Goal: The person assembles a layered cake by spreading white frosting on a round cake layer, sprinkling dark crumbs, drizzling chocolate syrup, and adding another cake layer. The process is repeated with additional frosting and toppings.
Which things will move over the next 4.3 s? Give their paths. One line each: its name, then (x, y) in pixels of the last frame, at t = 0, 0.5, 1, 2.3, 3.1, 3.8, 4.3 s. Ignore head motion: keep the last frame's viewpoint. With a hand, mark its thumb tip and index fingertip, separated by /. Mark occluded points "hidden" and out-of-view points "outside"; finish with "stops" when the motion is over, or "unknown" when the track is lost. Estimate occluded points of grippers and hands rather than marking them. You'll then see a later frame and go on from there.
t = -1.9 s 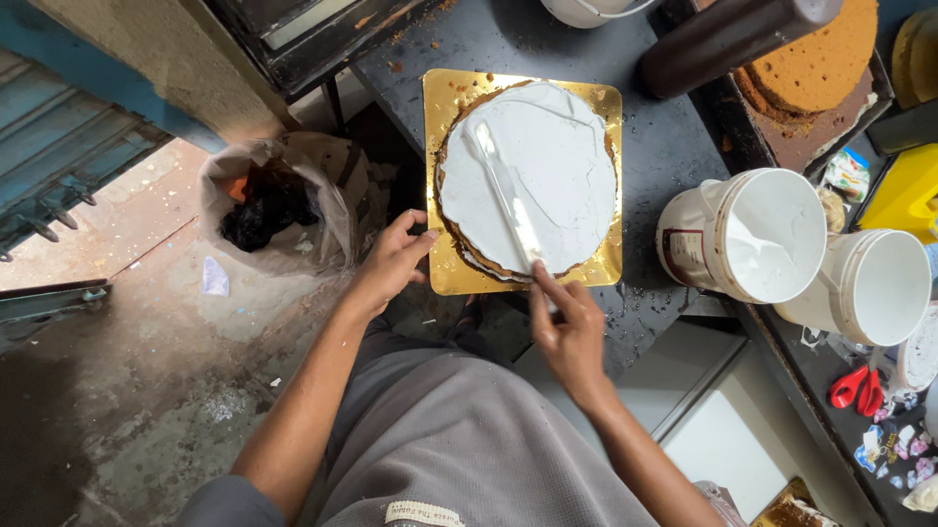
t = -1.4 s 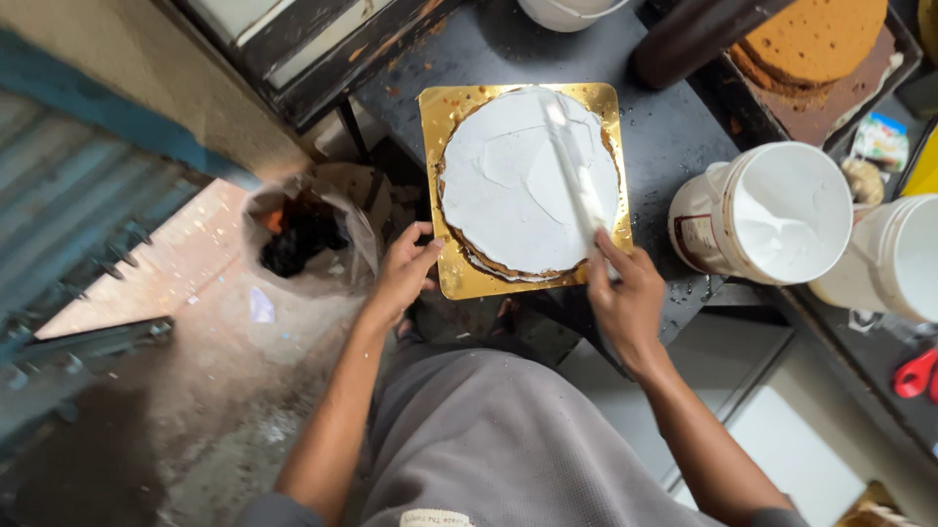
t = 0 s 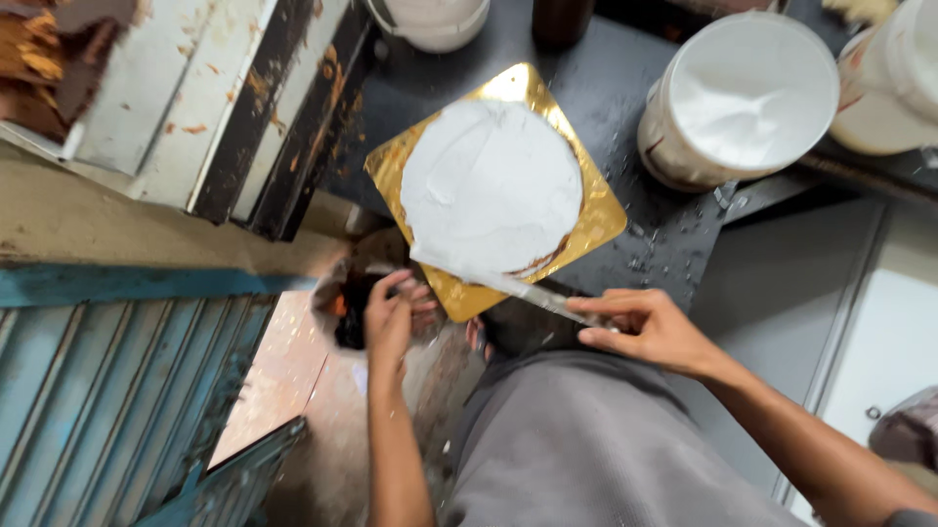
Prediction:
long frosting spatula with black handle: (525, 291) (833, 86) (742, 95) stops
white tub of dark crumbs: (434, 21) outside (509, 65) (369, 288) (380, 277) (375, 285) (452, 181)
left hand: (406, 283)/(404, 274) (463, 23)/(459, 56) (498, 120)/(467, 125) (355, 330)/(344, 346) (363, 319)/(348, 333) (358, 329)/(346, 343) (434, 254)/(419, 257)
right hand: (591, 328)/(578, 298) (800, 49)/(795, 38) (729, 71)/(725, 17) (477, 130)/(458, 122) (574, 101)/(553, 103) (504, 37)/(497, 34) (473, 250)/(451, 225)

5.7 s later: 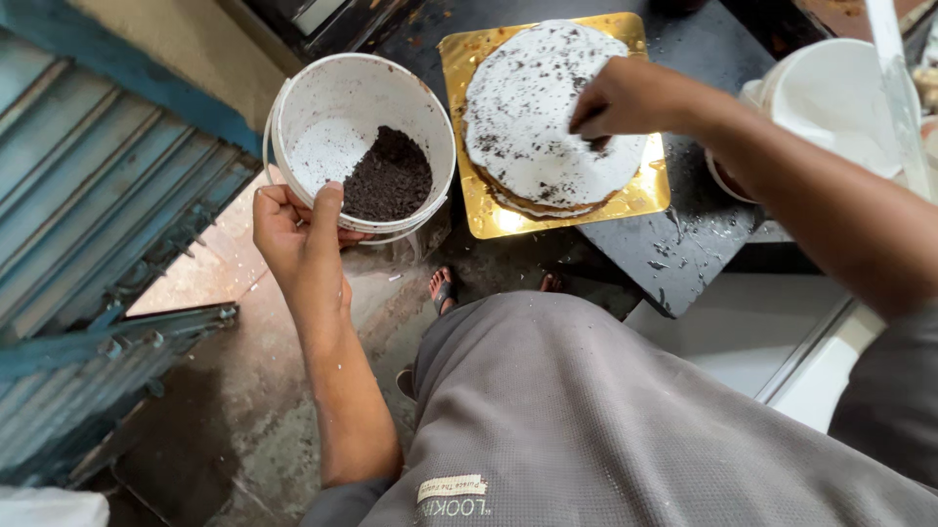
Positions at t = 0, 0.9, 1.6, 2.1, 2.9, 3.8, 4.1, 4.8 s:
white tub of dark crumbs: (361, 146) (360, 153) (358, 149) (360, 149) (373, 138) (359, 153) (340, 155) (380, 108)
left hand: (329, 186)/(307, 192) (327, 188)/(304, 195) (327, 187)/(305, 188) (326, 189)/(304, 187) (333, 170)/(310, 170) (321, 191)/(300, 194) (307, 195)/(284, 198) (333, 151)/(308, 152)
right hand: (580, 138)/(568, 127) (643, 96)/(625, 86) (616, 63)/(596, 50) (599, 39)/(579, 38) (647, 124)/(631, 110) (552, 29)/(534, 11) (528, 36)/(520, 24) (559, 148)/(531, 92)

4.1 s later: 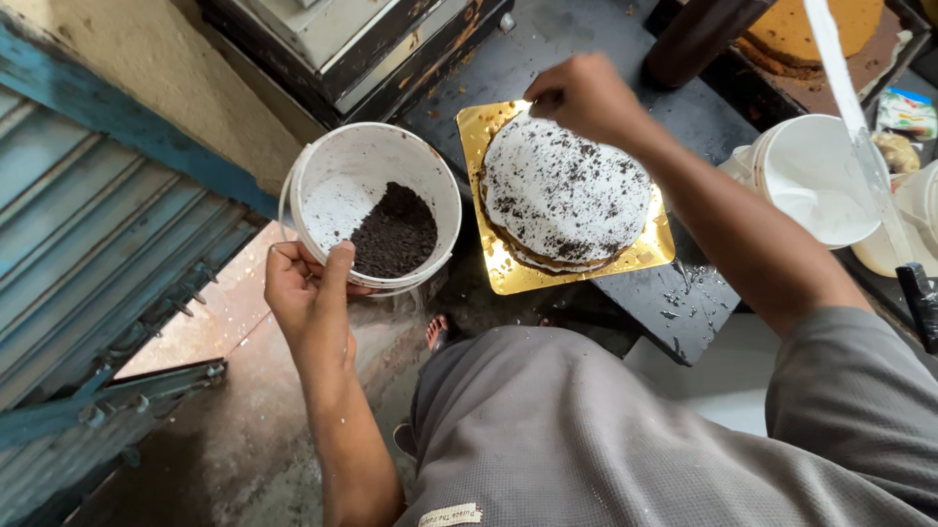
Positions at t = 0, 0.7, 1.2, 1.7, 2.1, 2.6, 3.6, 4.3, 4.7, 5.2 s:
white tub of dark crumbs: (372, 208) (417, 166) (623, 3) outside stops
chocolate syrup squeeze bottle: (701, 37) (701, 37) (701, 37) (812, 1) (787, 63) outside outside outside (665, 23) (657, 53)
left hand: (343, 244)/(320, 247) (376, 204)/(350, 205) (599, 19)/(575, 28) (667, 29)/(686, 89) (707, 57)/(684, 50) (762, 70)/outside (464, 159)/(454, 123) (463, 152)/(452, 114) (463, 149)/(452, 110) (463, 141)/(450, 100)
right hand: (534, 107)/(527, 97) (565, 202)/(539, 154) (641, 244)/(636, 230) (660, 269)/(655, 257) (709, 258)/(710, 244) (628, 48)/outside outside outside (645, 5)/outside (662, 13)/outside

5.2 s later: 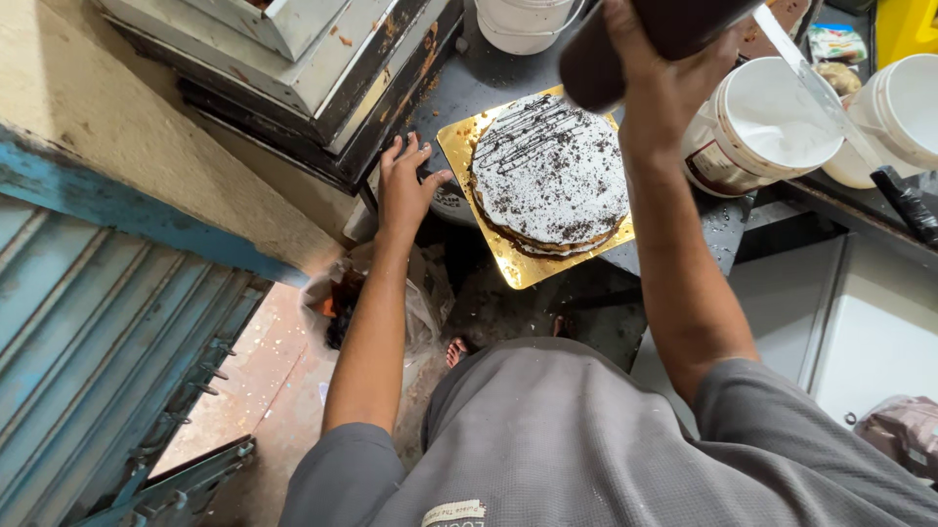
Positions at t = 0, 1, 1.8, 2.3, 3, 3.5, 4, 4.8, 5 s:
chocolate syrup squeeze bottle: (652, 38) (701, 70) (738, 87) (728, 48) (632, 90) (623, 65) (684, 39) (704, 29) (624, 4)
right hand: (611, 19)/outside (639, 83)/(739, 35) (678, 108)/(750, 66) (669, 75)/(728, 25) (587, 142)/(639, 79) (568, 115)/(605, 50) (631, 47)/outside (647, 65)/(714, 3) (580, 18)/outside

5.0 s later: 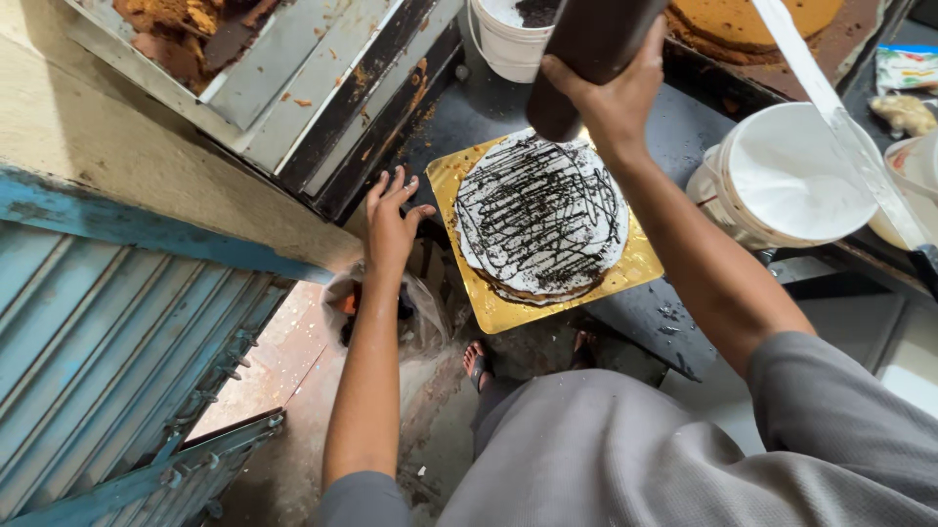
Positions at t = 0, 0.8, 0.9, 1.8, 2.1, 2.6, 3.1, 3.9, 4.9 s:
chocolate syrup squeeze bottle: (594, 51) (601, 40) (607, 31) (652, 15) (646, 10) (633, 18) (633, 58) stops
round brown sponge cake layer: (755, 15) (755, 15) (755, 15) (755, 15) (755, 15) (755, 15) (755, 15) outside outside
left hand: (430, 211)/(414, 179) (427, 212)/(411, 183) (428, 213)/(412, 183) (432, 213)/(414, 181) (432, 211)/(414, 180) (432, 212)/(415, 181) (430, 224)/(414, 190) (426, 220)/(416, 188) (499, 156)/(480, 125)
right hand: (546, 65)/(620, 5) (590, 18)/(600, 26) (592, 17)/(612, 1) outside outside (664, 17)/(612, 22) outside outside/(813, 8) outside

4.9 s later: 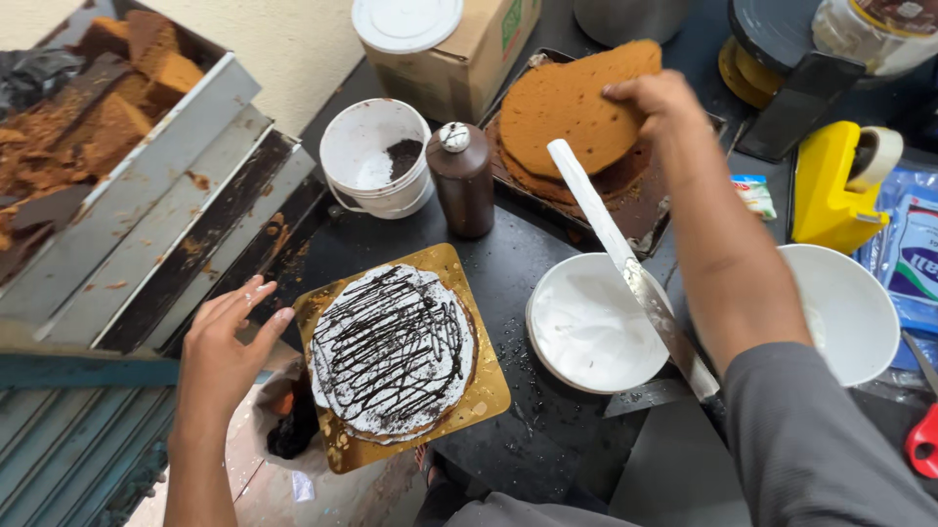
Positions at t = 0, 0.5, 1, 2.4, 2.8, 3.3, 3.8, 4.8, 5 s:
round brown sponge cake layer: (577, 108) (684, 99) (321, 366) (377, 359) (384, 362) (419, 385) stops
white tub of clear sugar syrup: (835, 313) (835, 313) (835, 313) (835, 313) (835, 313) (835, 313) (816, 328) (349, 376) (319, 383)
left hand: (289, 315)/(271, 286) (319, 378)/(310, 332) (234, 390)/(291, 329) (411, 362)/(395, 308) (404, 359)/(402, 311) (429, 347)/(433, 315) (779, 323)/(753, 300) (338, 340)/(303, 318) (315, 349)/(281, 349)
right hand: (608, 86)/(611, 77) (633, 104)/(645, 85) (439, 270)/(448, 253) (455, 316)/(458, 292) (418, 340)/(426, 298) (453, 425)/(447, 387) (558, 491)/(547, 457) (475, 332)/(458, 348) (452, 322)/(433, 333)

